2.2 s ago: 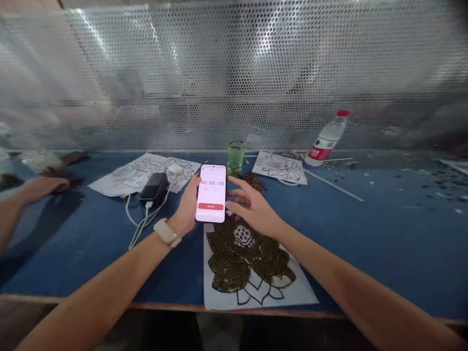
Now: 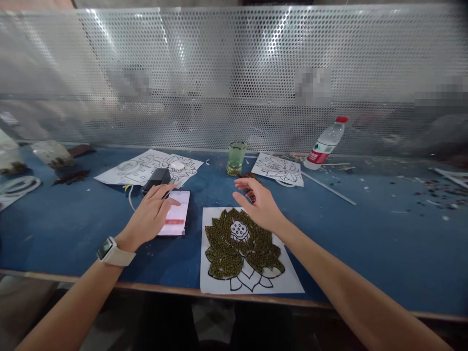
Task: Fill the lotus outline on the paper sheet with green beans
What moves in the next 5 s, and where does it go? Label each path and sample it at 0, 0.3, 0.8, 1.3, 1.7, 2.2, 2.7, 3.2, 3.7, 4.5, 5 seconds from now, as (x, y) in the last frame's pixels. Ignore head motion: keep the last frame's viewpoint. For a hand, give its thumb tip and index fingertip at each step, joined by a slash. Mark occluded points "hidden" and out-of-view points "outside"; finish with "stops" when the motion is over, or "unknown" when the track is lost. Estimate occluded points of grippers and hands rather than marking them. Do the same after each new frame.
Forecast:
translucent glue stick: (328, 188) (328, 188) (328, 188) (328, 188) (328, 188) hidden hidden hidden hidden (311, 185) (309, 188)
left hand: (171, 199)/(181, 207) (167, 198)/(178, 210) (167, 230)/(183, 235) (243, 293)/(254, 282) (280, 264)/(275, 253) (281, 269)/(273, 258) (282, 273)/(276, 258) (244, 216)/(250, 217) (253, 232)/(261, 230) (255, 234)/(261, 233) (256, 235)/(262, 233)
right hand: (234, 193)/(234, 184) (235, 192)/(234, 183) (236, 192)/(234, 183) (234, 193)/(233, 187) (251, 188)/(248, 184) (286, 180)/(288, 176) (292, 180)/(296, 179) (288, 174)/(286, 177) unknown

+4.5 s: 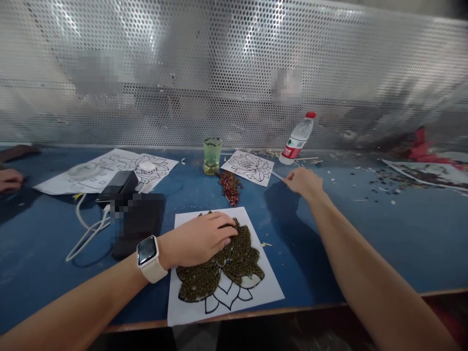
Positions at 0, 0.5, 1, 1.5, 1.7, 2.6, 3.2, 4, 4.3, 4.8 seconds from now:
translucent glue stick: (286, 181) (284, 184) (283, 188) (281, 191) stops
left hand: (231, 241)/(239, 237) (232, 242)/(239, 237) (233, 243)/(239, 238) (233, 243)/(239, 238) (233, 244)/(238, 237) (227, 241)/(233, 246) (230, 238)/(240, 222) stops
right hand: (283, 179)/(289, 178) (258, 176)/(257, 180) (239, 190)/(231, 187) (235, 188)/(229, 187) (236, 185)/(230, 183) (235, 258)/(234, 251) (249, 276)/(249, 286) (253, 277)/(239, 278) stops

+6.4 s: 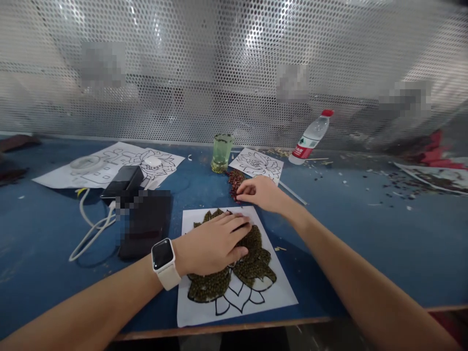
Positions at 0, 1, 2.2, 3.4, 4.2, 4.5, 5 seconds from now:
left hand: (250, 251)/(254, 228) (250, 253)/(255, 226) (250, 253)/(257, 230) (259, 290)/(257, 226) (261, 295)/(257, 225) (261, 289)/(257, 225) unknown
right hand: (236, 197)/(237, 198) (242, 205)/(241, 209) (260, 284)/(261, 291) (268, 288)/(255, 294) (264, 223)/(253, 217) (250, 190)/(246, 190) (245, 189)/(242, 191)

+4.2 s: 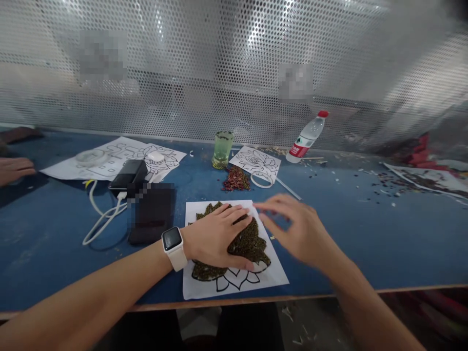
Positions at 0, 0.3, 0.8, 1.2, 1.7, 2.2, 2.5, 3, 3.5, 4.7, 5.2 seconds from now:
right hand: (261, 213)/(251, 209) (249, 185)/(245, 186) (244, 185)/(241, 187) (244, 182)/(241, 186) (254, 180)/(251, 183) (263, 263)/(256, 267) (261, 264)/(254, 268) (272, 277)/(262, 278) (272, 279)/(260, 279) (270, 275)/(260, 276) (262, 264)/(252, 264)

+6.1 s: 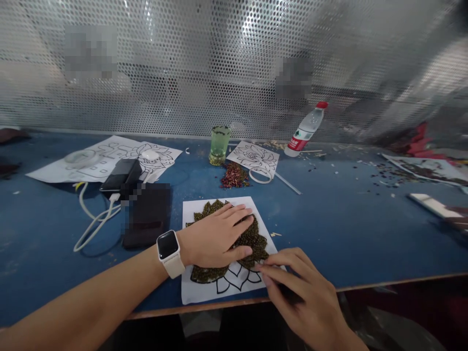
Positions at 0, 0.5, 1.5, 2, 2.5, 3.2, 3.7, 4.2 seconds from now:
left hand: (255, 252)/(256, 219) (257, 252)/(256, 220) (258, 251)/(255, 218) (258, 250)/(255, 219) (228, 196)/(230, 192) (228, 193)/(225, 192) (230, 194)/(225, 190) (231, 191)/(225, 188)
right hand: (273, 269)/(259, 268) (247, 183)/(243, 181) (246, 182)/(244, 187) (244, 178)/(242, 183) (230, 182)/(234, 193) (227, 188)/(226, 193) (227, 188)/(226, 193) (237, 173)/(237, 170)

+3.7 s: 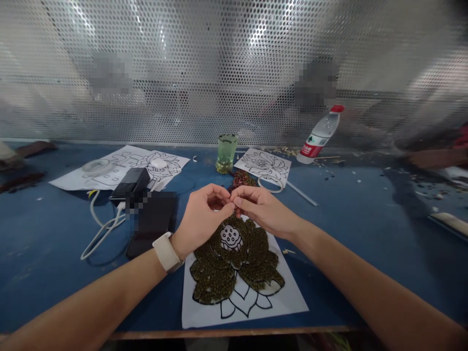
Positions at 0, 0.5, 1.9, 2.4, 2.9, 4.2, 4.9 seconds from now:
left hand: (236, 205)/(230, 200) (236, 202)/(231, 199) (251, 214)/(240, 217) (252, 216)/(242, 219) (259, 274)/(259, 281) (260, 288)/(259, 295) (260, 287)/(256, 292)
right hand: (232, 199)/(232, 203) (244, 182)/(244, 179) (273, 289)/(259, 302) (278, 289)/(258, 295) (297, 310)/(266, 310) (282, 302)/(265, 292) (274, 309)/(260, 295)

